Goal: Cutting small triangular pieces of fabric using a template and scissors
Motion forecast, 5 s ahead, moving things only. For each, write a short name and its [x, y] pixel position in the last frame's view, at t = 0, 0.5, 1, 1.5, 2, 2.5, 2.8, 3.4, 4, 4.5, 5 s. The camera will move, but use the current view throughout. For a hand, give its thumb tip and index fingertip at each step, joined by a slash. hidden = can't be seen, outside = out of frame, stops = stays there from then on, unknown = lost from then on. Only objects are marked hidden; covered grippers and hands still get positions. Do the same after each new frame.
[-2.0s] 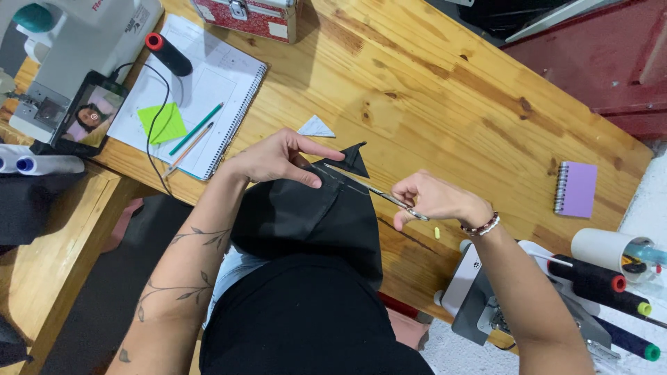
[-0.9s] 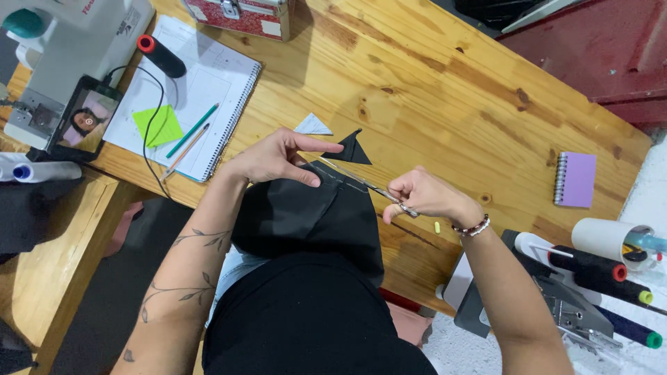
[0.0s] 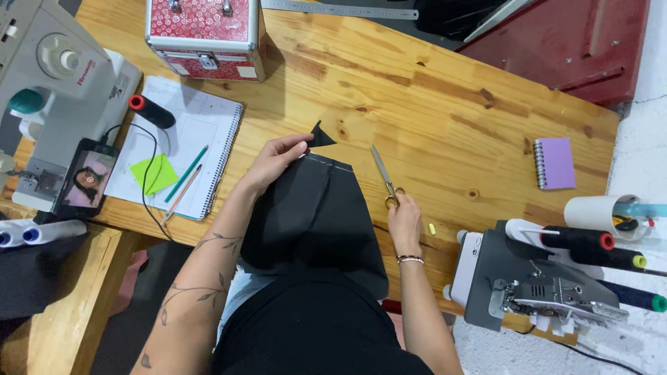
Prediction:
large black fabric piece: [315, 221] [313, 224] [291, 260] [242, 299] [243, 305] [231, 374] [237, 360] outside outside [275, 340] [302, 257]
left hand: [303, 145]/[309, 136] [297, 221]/[293, 186] [277, 268]/[271, 254] [215, 291]/[190, 264] [240, 348]/[209, 311] [235, 354]/[233, 328] [246, 318]/[247, 315] outside/[226, 365] [217, 374]/[224, 366] [286, 254]/[285, 246] [293, 205]/[287, 199]
right hand: [392, 206]/[394, 195] [357, 213]/[364, 191] [316, 250]/[322, 249] [281, 284]/[287, 285] [274, 310]/[286, 289] [283, 306]/[294, 291] [292, 345]/[302, 322] outside outside/[303, 369] [365, 291]/[362, 294] [362, 220]/[363, 215]

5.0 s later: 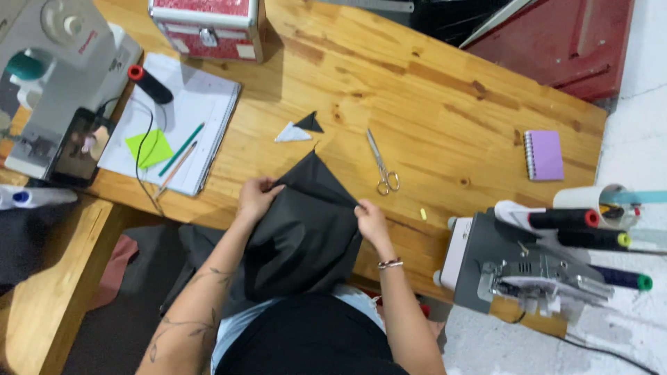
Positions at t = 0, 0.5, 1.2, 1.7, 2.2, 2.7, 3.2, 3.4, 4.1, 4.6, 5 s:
large black fabric piece: [292, 237] [290, 212] [296, 211] [285, 213] stops
white paper triangle template: [292, 133] [292, 133] [292, 133] [287, 133] [312, 142] [304, 144] [306, 146] [306, 146] [312, 153] stops
left hand: [285, 189]/[280, 183] [290, 170]/[286, 162] [331, 181]/[320, 149] [332, 189]/[323, 160] [324, 187]/[316, 160] [322, 189]/[311, 155] [322, 190]/[313, 154] [322, 191]/[313, 154] [310, 149]/[317, 152] [309, 152]/[313, 150] [310, 151]/[312, 149]
right hand: [354, 206]/[354, 202] [335, 163]/[337, 170] [329, 147]/[332, 146] [292, 138]/[295, 117] [320, 145]/[319, 142] [313, 149]/[316, 145] [317, 149]/[316, 148] [317, 149]/[316, 147] [319, 150]/[317, 148] [379, 158]/[376, 153] [420, 214]/[428, 209]

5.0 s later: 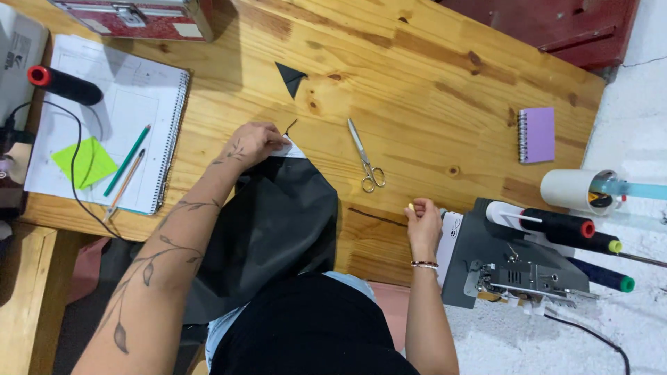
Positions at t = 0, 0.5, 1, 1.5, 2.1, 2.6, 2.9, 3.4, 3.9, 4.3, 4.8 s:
small yellow chalk piece: [411, 207] [291, 164] [279, 160] [278, 161] [285, 157] [291, 153] [277, 159] [300, 156] [284, 159] [290, 161] [314, 159]
right hand: [406, 210]/[415, 203] [292, 166]/[290, 159] [282, 166]/[282, 160] [280, 166]/[282, 162] [268, 165]/[267, 159] [291, 160]/[304, 151] [278, 166]/[289, 156] [300, 162]/[315, 152] [287, 166]/[300, 154] [292, 166]/[305, 155] [313, 162]/[330, 154]

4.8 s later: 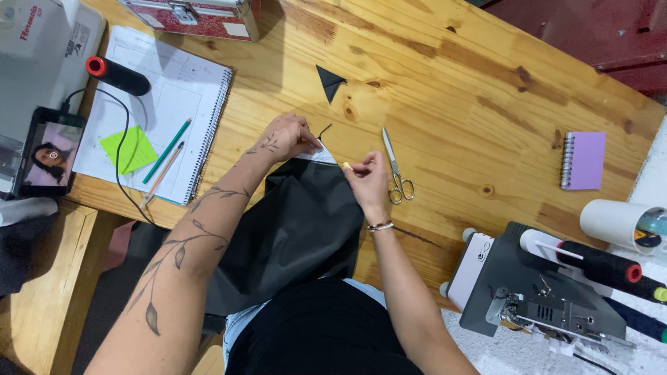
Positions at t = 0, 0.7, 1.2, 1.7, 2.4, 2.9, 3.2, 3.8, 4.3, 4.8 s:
silver scissors: [395, 170] [395, 170] [395, 170] [395, 170] [395, 170] [395, 170] [395, 170] [392, 179] [410, 178] [397, 188]
large black fabric piece: [288, 234] [288, 234] [288, 234] [288, 234] [288, 234] [288, 234] [288, 234] [297, 236] [301, 252] [306, 253]
white paper triangle template: [319, 154] [318, 152] [319, 152] [318, 148] [308, 123] [282, 125] stops
small yellow chalk piece: [346, 166] hidden hidden hidden [395, 169] [388, 180] [384, 187] [375, 200] stops
left hand: [315, 153]/[319, 146] [315, 153]/[319, 146] [316, 151]/[321, 145] [315, 151]/[320, 145] [300, 127]/[307, 122] [258, 210]/[246, 191] [263, 202]/[253, 185] [325, 183]/[316, 175] [336, 212]/[340, 189] [339, 198]/[333, 195]
right hand: [345, 168]/[362, 162] [323, 167]/[320, 164] [316, 167]/[312, 163] [306, 166]/[302, 163] [395, 170]/[398, 160] [367, 174]/[363, 180] [362, 178]/[364, 175] [391, 206]/[402, 197] [408, 213]/[428, 202] [409, 224]/[418, 203]

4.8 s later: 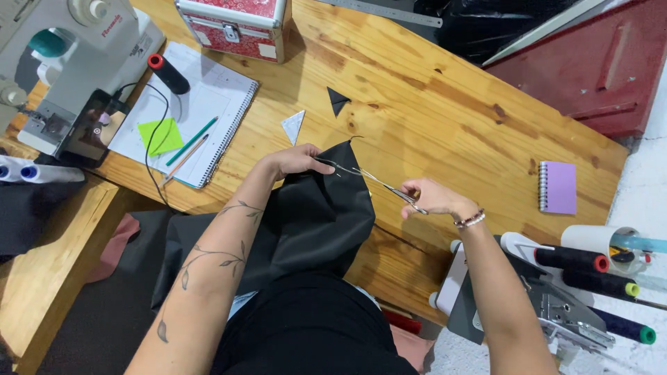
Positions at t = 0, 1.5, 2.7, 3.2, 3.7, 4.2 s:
silver scissors: [389, 187] [404, 127] [411, 215] [443, 237] [444, 234] [446, 242]
large black fabric piece: [302, 231] [304, 229] [291, 246] [272, 257] stops
left hand: [337, 176]/[332, 176] [341, 177]/[344, 175] [361, 215]/[361, 207] [353, 236]/[359, 232] [354, 242]/[357, 241] [348, 234]/[348, 220]
right hand: [399, 219]/[408, 203] [357, 156]/[376, 133] [360, 214]/[384, 215] [388, 226]/[409, 228] [386, 229]/[410, 229] [387, 227]/[415, 230]

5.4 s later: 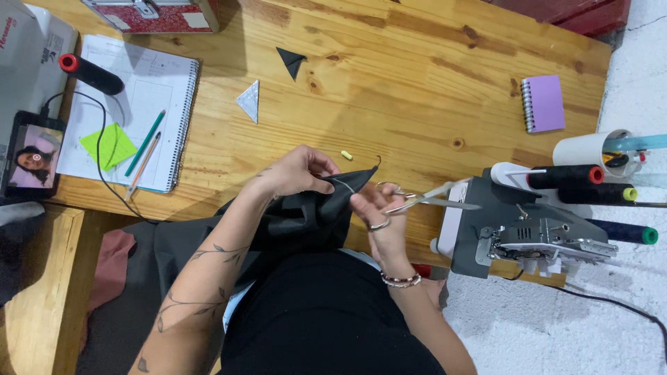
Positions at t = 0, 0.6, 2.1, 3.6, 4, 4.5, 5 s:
silver scissors: [420, 199] [402, 163] [410, 157] [380, 166] [422, 184] [424, 207] [433, 198]
large black fabric piece: [276, 229] [274, 225] [282, 220] [263, 243] stops
left hand: [334, 195]/[339, 182] [325, 183]/[330, 148] [294, 167]/[298, 165] [333, 207]/[332, 195] [328, 192]/[330, 183] [324, 208]/[329, 197] [320, 215]/[329, 200]
right hand: [355, 195]/[385, 191] [335, 188]/[367, 159] [351, 174]/[377, 159] [328, 199]/[348, 168] [364, 196]/[387, 184] [355, 209]/[388, 201] [366, 201]/[395, 195]

